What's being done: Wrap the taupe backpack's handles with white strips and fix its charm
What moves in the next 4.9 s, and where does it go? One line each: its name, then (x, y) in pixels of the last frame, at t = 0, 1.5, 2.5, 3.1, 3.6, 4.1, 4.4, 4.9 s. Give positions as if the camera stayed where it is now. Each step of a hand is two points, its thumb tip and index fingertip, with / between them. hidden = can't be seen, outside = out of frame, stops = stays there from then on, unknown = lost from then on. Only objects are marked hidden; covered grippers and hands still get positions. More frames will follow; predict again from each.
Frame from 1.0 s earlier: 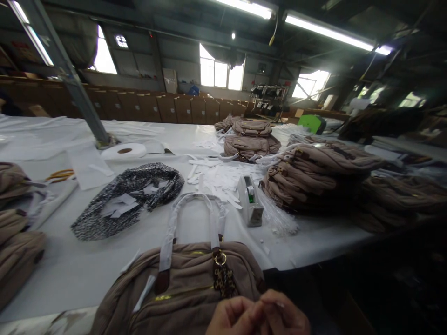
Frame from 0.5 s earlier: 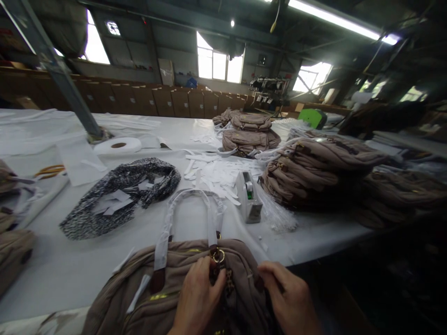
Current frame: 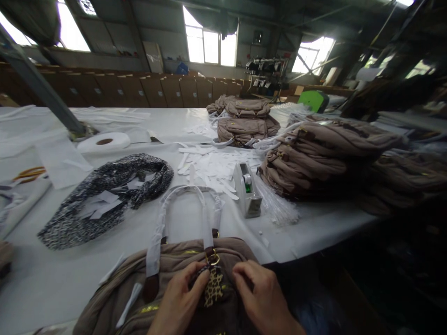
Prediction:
leopard-print charm with gold ring: (214, 282) (214, 281) (214, 278) (208, 284) (206, 287) (208, 289) (209, 281) (207, 282)
left hand: (210, 269)/(214, 270) (210, 265)/(209, 269) (212, 270)/(214, 272) (210, 276)/(212, 267) (207, 279)/(209, 269) (211, 283)/(214, 271) (210, 263)/(213, 276) (198, 266)/(198, 280)
right hand: (239, 274)/(232, 279) (226, 268)/(218, 274) (219, 270)/(216, 276) (225, 265)/(224, 274) (224, 275)/(224, 282) (219, 269)/(219, 277) (218, 268)/(217, 276) (241, 271)/(240, 279)

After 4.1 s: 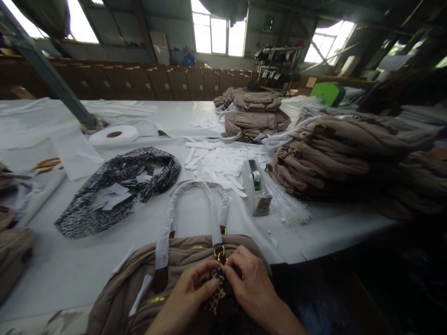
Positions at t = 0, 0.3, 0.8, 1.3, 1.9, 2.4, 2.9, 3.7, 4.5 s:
leopard-print charm with gold ring: (217, 287) (218, 279) (215, 279) (219, 276) (217, 281) (222, 280) (217, 278) (221, 277) (216, 278)
left hand: (220, 281)/(222, 268) (219, 261)/(222, 273) (206, 263)/(206, 276) (209, 275)/(215, 267) (212, 263)/(217, 263) (219, 263)/(221, 261) (214, 263)/(219, 265) (220, 252)/(219, 257) (218, 254)/(225, 249)
right hand: (228, 267)/(227, 275) (226, 266)/(225, 273) (250, 271)/(248, 278) (254, 272)/(245, 289) (228, 270)/(224, 275) (234, 262)/(226, 267) (224, 262)/(217, 262) (228, 250)/(223, 258) (225, 257)/(221, 255)

